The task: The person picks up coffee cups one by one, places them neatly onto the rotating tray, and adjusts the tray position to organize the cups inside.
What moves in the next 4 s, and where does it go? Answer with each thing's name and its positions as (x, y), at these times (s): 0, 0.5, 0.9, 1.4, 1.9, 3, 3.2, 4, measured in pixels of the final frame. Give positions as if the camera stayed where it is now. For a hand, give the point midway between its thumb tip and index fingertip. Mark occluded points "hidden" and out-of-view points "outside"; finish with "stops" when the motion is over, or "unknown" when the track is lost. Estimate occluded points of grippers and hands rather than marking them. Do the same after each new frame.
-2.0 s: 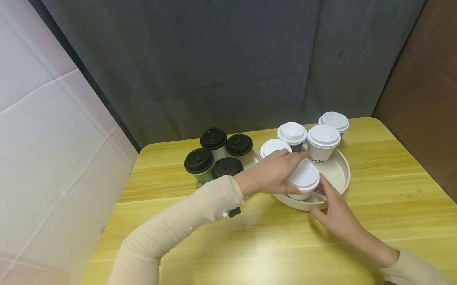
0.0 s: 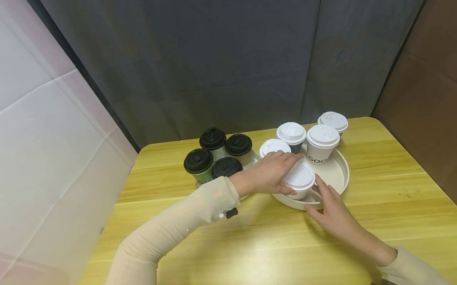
white cup with white lid: (298, 180) (298, 180) (297, 179) (297, 179) (297, 179) (291, 178) (289, 177) (280, 170)
white cup with white lid: (321, 144) (321, 144) (321, 144) (321, 144) (321, 144) (325, 146) (326, 147) (332, 154)
dark cup with white lid: (291, 138) (291, 138) (291, 138) (291, 138) (291, 138) (295, 138) (296, 138) (305, 139)
white cup with white lid: (275, 154) (275, 154) (275, 154) (275, 154) (275, 154) (275, 153) (275, 151) (278, 144)
left hand: (289, 174) (289, 169) (293, 176) (306, 212) (305, 223) (293, 226) (289, 225) (275, 213)
right hand: (299, 187) (300, 187) (307, 183) (313, 185) (316, 192) (315, 196) (315, 197) (311, 200)

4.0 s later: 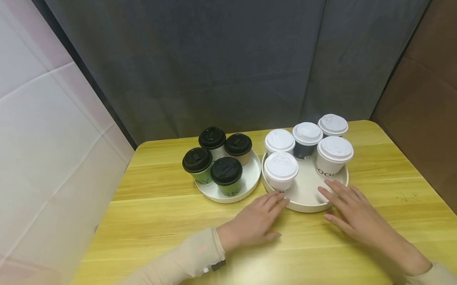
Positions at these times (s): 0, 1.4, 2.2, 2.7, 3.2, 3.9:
white cup with white lid: (333, 156) (336, 164) stops
dark cup with white lid: (306, 140) (316, 143) stops
left hand: (274, 215) (260, 202) (272, 201) (288, 191) (301, 168) (312, 129)
right hand: (310, 202) (307, 205) (309, 199) (317, 180) (324, 150) (328, 121)

